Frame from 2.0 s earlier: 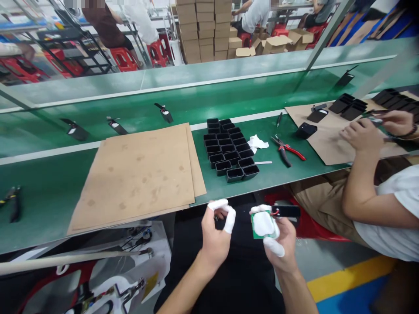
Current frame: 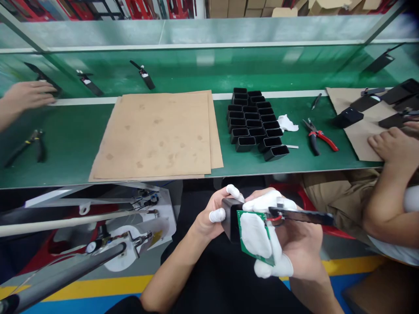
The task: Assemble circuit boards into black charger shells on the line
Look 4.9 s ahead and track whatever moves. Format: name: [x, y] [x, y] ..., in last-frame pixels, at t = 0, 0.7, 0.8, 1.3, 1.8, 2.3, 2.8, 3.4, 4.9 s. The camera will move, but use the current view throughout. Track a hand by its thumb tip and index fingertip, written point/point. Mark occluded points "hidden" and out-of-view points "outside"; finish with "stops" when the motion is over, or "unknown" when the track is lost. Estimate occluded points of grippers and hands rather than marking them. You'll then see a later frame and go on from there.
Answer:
green circuit board with wired black plug cap: [257, 235] [249, 231] [249, 230] [247, 227] [246, 224] [244, 222] [243, 221] [247, 226] [242, 221]
right hand: [253, 276]/[262, 209] [244, 263]/[253, 211] [244, 261]/[252, 211] [241, 253]/[252, 209] [239, 250]/[251, 207] [237, 246]/[248, 206] [236, 245]/[247, 204] [241, 255]/[252, 209] [237, 248]/[247, 208]

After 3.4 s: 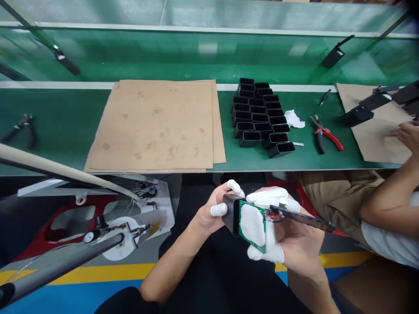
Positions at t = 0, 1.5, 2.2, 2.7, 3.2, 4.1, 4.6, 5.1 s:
green circuit board with wired black plug cap: [253, 225] [248, 220] [244, 215] [245, 218] [258, 230] [248, 224] [247, 224] [246, 222]
right hand: [246, 254]/[260, 207] [242, 247]/[254, 206] [236, 237]/[248, 197] [239, 245]/[256, 201] [251, 269]/[265, 210] [239, 252]/[255, 208] [238, 252]/[254, 207] [238, 249]/[252, 203]

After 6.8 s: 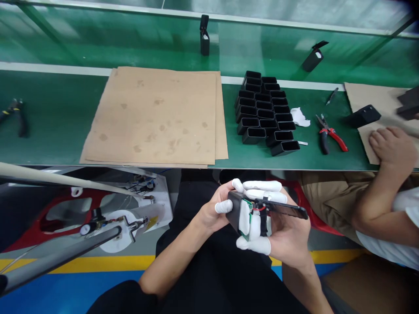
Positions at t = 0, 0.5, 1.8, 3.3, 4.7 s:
green circuit board with wired black plug cap: [245, 217] [236, 213] [235, 197] [232, 171] [181, 158]
black charger shell: [236, 211] [230, 208] [232, 195] [231, 178] [187, 167]
left hand: [231, 205]/[241, 192] [226, 198]/[246, 186] [224, 217]/[218, 181] [227, 189]/[220, 169] [195, 194]/[169, 167]
right hand: [237, 243]/[253, 195] [229, 231]/[242, 192] [226, 217]/[235, 179] [244, 182]/[242, 172] [199, 142]/[194, 137]

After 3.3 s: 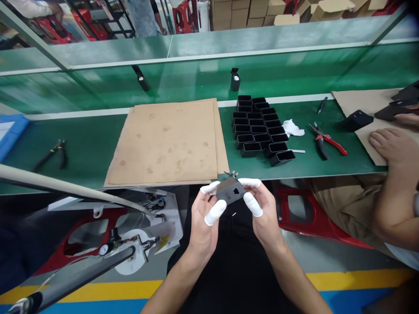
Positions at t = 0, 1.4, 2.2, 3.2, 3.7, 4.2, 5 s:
green circuit board with wired black plug cap: [230, 184] [185, 178] [173, 185] [191, 153] [197, 160] [200, 161] [191, 166]
black charger shell: [230, 190] [189, 184] [178, 194] [194, 160] [198, 167] [200, 169] [194, 171]
left hand: [225, 200]/[220, 183] [196, 205]/[176, 185] [189, 219]/[163, 192] [183, 174]/[175, 161] [175, 162]/[168, 158] stops
right hand: [241, 194]/[240, 184] [196, 165]/[193, 161] [188, 172]/[183, 163] [199, 170]/[190, 156] [204, 177]/[195, 165] [205, 178]/[196, 166] [199, 177]/[188, 166]

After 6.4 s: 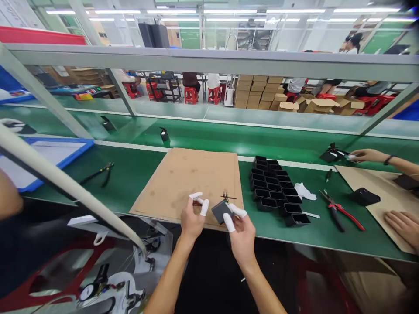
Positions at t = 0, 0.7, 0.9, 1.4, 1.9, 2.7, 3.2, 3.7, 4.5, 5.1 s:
green circuit board with wired black plug cap: [224, 205] [242, 210] [237, 205] [226, 201] [225, 202] [223, 199] [222, 199] [240, 201] [225, 198] [220, 200]
black charger shell: [221, 212] [246, 217] [233, 210] [226, 205] [226, 207] [225, 204] [224, 205] [241, 207] [225, 202] [220, 205]
right hand: [227, 216]/[228, 205] [248, 219]/[238, 208] [241, 215]/[240, 204] [229, 214]/[229, 204] [228, 215]/[228, 202] [226, 208]/[222, 199] [225, 211]/[220, 205] [248, 209]/[240, 198] [227, 211]/[224, 201] [225, 212]/[220, 204]

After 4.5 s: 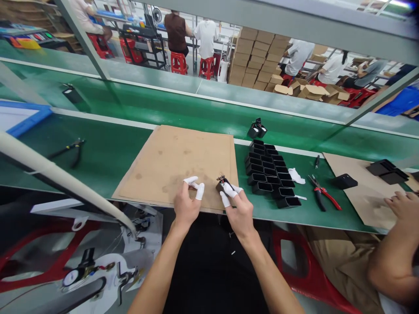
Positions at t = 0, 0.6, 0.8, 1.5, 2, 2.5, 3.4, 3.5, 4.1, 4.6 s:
green circuit board with wired black plug cap: [223, 183] [218, 186] [218, 187] [219, 185] [234, 187] [243, 196] [234, 192] [233, 192] [224, 184] [220, 182]
black charger shell: [223, 188] [218, 190] [218, 191] [218, 191] [236, 192] [245, 203] [235, 194] [234, 194] [225, 188] [223, 185]
left hand: [201, 185]/[196, 181] [200, 185]/[196, 181] [199, 186]/[195, 181] [199, 186]/[195, 181] [199, 186]/[196, 181] [200, 184]/[197, 180] [201, 185]/[197, 180] [201, 185]/[197, 180] [219, 196]/[223, 187] [222, 190]/[219, 173]
right hand: [225, 196]/[222, 187] [222, 198]/[218, 190] [222, 199]/[218, 190] [220, 197]/[217, 190] [243, 190]/[237, 183] [249, 201]/[243, 191] [246, 196]/[236, 191] [244, 195]/[237, 189] [229, 195]/[227, 186] [226, 196]/[221, 189]

